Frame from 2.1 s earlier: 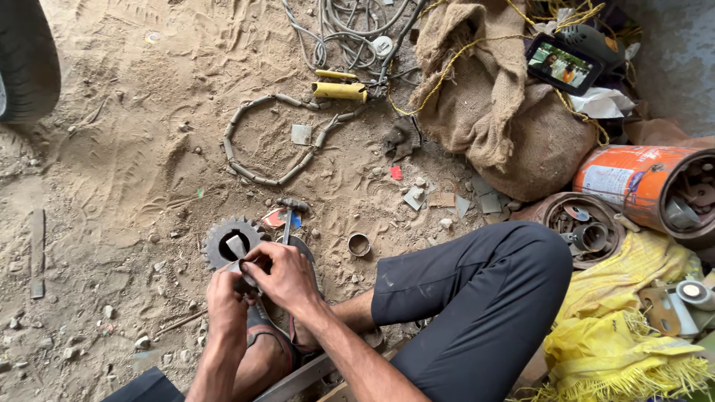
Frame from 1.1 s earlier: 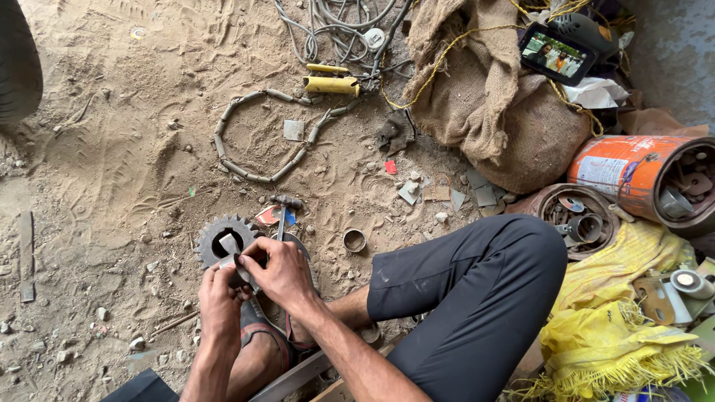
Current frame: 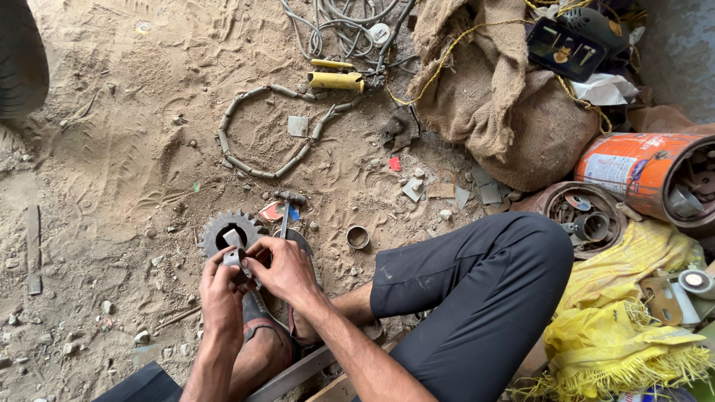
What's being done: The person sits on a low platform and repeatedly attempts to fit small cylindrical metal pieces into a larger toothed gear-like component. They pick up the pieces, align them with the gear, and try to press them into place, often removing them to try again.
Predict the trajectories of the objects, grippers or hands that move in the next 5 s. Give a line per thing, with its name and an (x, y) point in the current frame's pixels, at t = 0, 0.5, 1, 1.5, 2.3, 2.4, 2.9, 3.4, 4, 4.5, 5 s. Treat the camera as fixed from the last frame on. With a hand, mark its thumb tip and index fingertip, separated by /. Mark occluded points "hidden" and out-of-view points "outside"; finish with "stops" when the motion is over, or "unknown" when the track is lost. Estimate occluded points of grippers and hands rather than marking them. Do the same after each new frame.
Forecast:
short metal sleeve ring: (237, 264) (238, 265) (226, 266) (225, 257) (218, 255) (214, 258) (216, 261) (220, 255) (211, 255) (187, 253) (214, 258)
flat metal file with bluish handle: (236, 242) (236, 242) (236, 242) (236, 242) (236, 242) (236, 242) (236, 242) (236, 242) (236, 242) (226, 256) (252, 241)
left hand: (232, 269)/(234, 250) (213, 265)/(231, 248) (203, 269)/(219, 247) (221, 267)/(222, 242) (230, 261)/(217, 237) (203, 266)/(204, 241) (211, 272)/(210, 240) (216, 273)/(214, 239) (203, 269)/(194, 240) (206, 254)/(179, 243) (231, 271)/(199, 248)
right hand: (247, 260)/(249, 257) (253, 244)/(249, 246) (250, 248)/(238, 246) (241, 255)/(247, 252) (248, 246)/(253, 245) (251, 245)/(254, 247) (245, 248)/(235, 243) (236, 257)/(236, 256) (237, 248)/(234, 253) (248, 277)/(240, 257) (266, 247)/(260, 240)

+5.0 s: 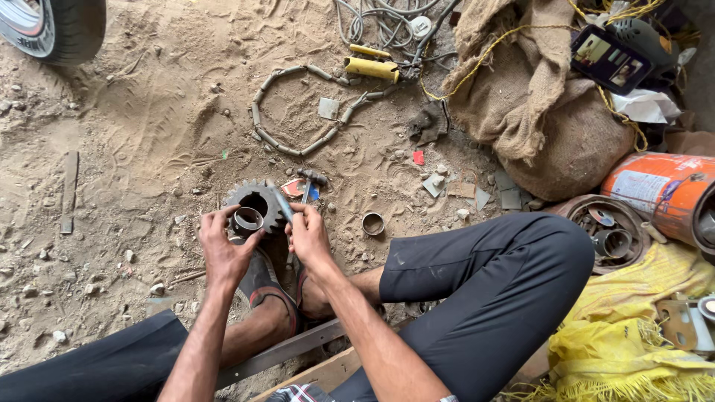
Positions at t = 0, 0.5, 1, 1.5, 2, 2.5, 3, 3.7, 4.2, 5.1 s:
flat metal file with bluish handle: (285, 208) (275, 219) (273, 227) (270, 233) (259, 229) (243, 232) (258, 233) (249, 231) (268, 229) (253, 240)
left hand: (260, 236)/(234, 209) (262, 242)/(239, 217) (260, 239)/(239, 213) (262, 244)/(253, 212) (257, 242)/(238, 210) (238, 242)/(227, 221) (243, 240)/(238, 206) (256, 243)/(236, 213) (257, 229)/(247, 206) (247, 240)/(237, 223)
right hand: (296, 217)/(291, 210) (289, 223)/(287, 209) (292, 235)/(290, 226) (291, 245)/(279, 228) (289, 245)/(273, 226) (275, 241)/(259, 228) (281, 244)/(272, 230) (278, 244)/(264, 225) (281, 242)/(276, 229) (271, 246)/(264, 236)

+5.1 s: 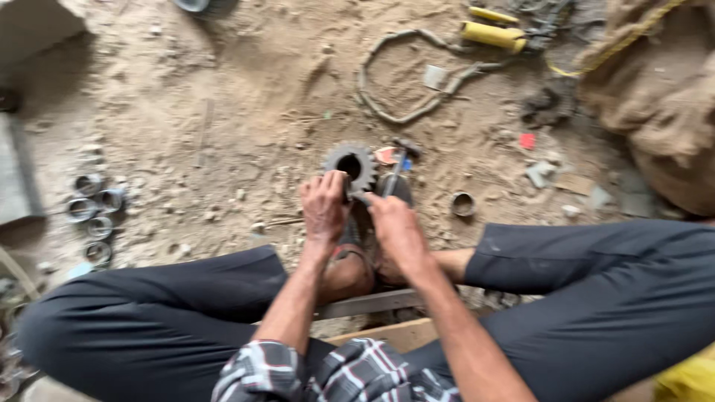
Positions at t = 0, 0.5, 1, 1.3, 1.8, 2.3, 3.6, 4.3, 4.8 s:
short metal sleeve ring: (345, 188) (343, 182) (341, 183) (332, 155) (340, 193) (389, 194) (378, 190) (376, 186) (382, 192)
flat metal file with bluish handle: (361, 197) (364, 192) (357, 185) (384, 170) (400, 176) (403, 183) (394, 183) (456, 163) (456, 163)
left hand: (348, 196)/(344, 178) (342, 187)/(335, 169) (355, 196)/(338, 169) (350, 159)/(333, 141) (354, 198)/(340, 175) (405, 216)/(394, 171) (390, 207)/(380, 168) (391, 202)/(377, 165) (385, 206)/(385, 169)
right hand: (372, 206)/(367, 195) (372, 202)/(368, 188) (383, 206)/(362, 181) (390, 186)/(386, 168) (404, 196)/(401, 174) (393, 212)/(392, 189) (403, 204)/(398, 174) (401, 193)/(397, 187) (390, 189)/(392, 189)

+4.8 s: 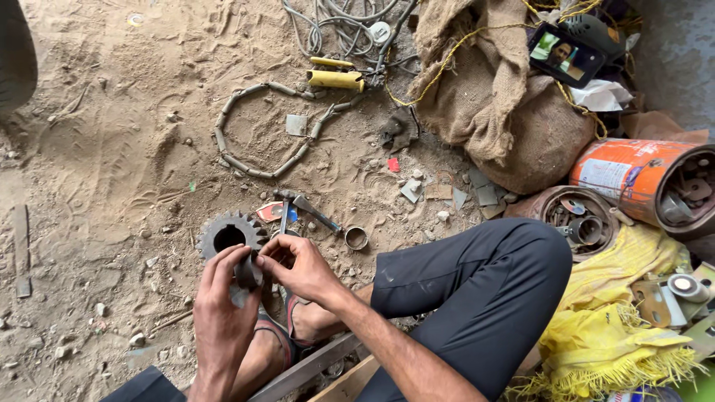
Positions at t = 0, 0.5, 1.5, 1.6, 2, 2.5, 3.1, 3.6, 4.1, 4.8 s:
left hand: (256, 283)/(244, 247) (256, 280)/(234, 248) (268, 284)/(240, 246) (269, 282)/(235, 246) (259, 277)/(224, 246) (257, 279)/(227, 247) (263, 280)/(235, 246) (269, 283)/(247, 246) (272, 286)/(253, 246) (267, 277)/(229, 245)
right hand: (257, 261)/(261, 259) (257, 254)/(254, 255) (263, 247)/(258, 255) (263, 249)/(258, 256) (255, 269)/(248, 263) (251, 275)/(242, 259) (254, 273)/(242, 253) (258, 256)/(249, 254) (267, 244)/(255, 253) (266, 249)/(253, 247)

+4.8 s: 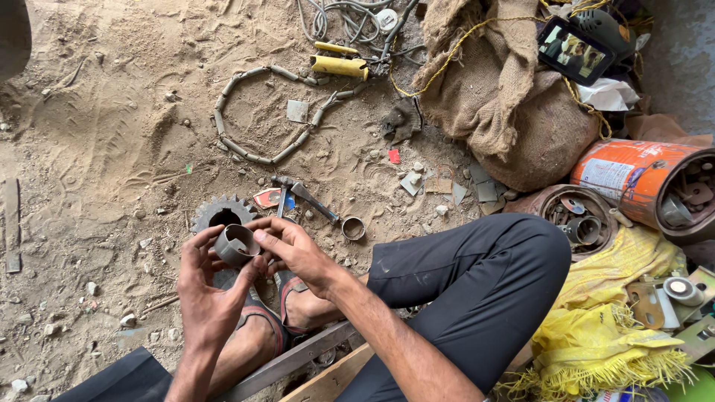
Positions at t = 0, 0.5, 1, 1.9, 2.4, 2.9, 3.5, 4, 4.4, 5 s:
short metal sleeve ring: (237, 246) (241, 264) (242, 249) (245, 250) (243, 249) (240, 250) (212, 251) (208, 252) (208, 254) (197, 256)
flat metal file with bluish handle: (316, 203) (316, 203) (316, 203) (316, 203) (316, 203) (316, 203) (302, 195) (320, 201) (315, 198) (310, 205)
left hand: (260, 263)/(222, 228) (226, 251)/(249, 267) (248, 259)/(231, 230) (265, 269)/(238, 229) (263, 269)/(239, 226) (259, 269)/(231, 224) (218, 246)/(203, 245) (218, 247)/(205, 243) (220, 249)/(208, 247) (210, 249)/(199, 248)
right hand: (260, 234)/(247, 232) (247, 246)/(249, 237) (254, 241)/(256, 240) (256, 239)/(255, 239) (256, 235)/(255, 238) (258, 232)/(254, 239) (295, 207)/(295, 195) (307, 234)/(307, 225) (318, 227)/(319, 216) (327, 211)/(331, 206)

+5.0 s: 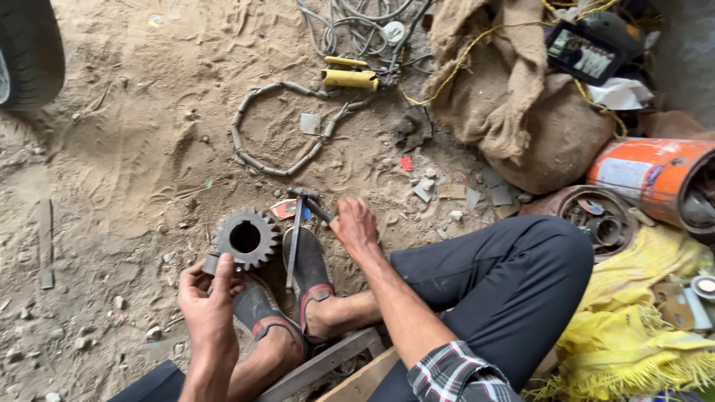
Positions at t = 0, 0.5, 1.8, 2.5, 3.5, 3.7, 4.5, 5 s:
short metal sleeve ring: (214, 266) (219, 262) (236, 256) (234, 255) (242, 263) (241, 257) stops
flat metal file with bluish handle: (322, 213) (329, 211) (292, 230) (275, 234) (269, 262) (264, 258) stops
left hand: (226, 259)/(215, 259) (229, 257)/(218, 258) (247, 260)/(226, 251) (215, 263)/(228, 253) (241, 260)/(232, 258) (244, 257)/(221, 253) (247, 270)/(230, 242) (251, 273)/(231, 241)
right hand: (338, 218)/(342, 213) (348, 223)/(347, 216) (307, 229)/(299, 221) (278, 246)/(277, 239) (278, 270)/(267, 252) (274, 270)/(265, 254) (281, 269)/(258, 251) (284, 268)/(257, 251)

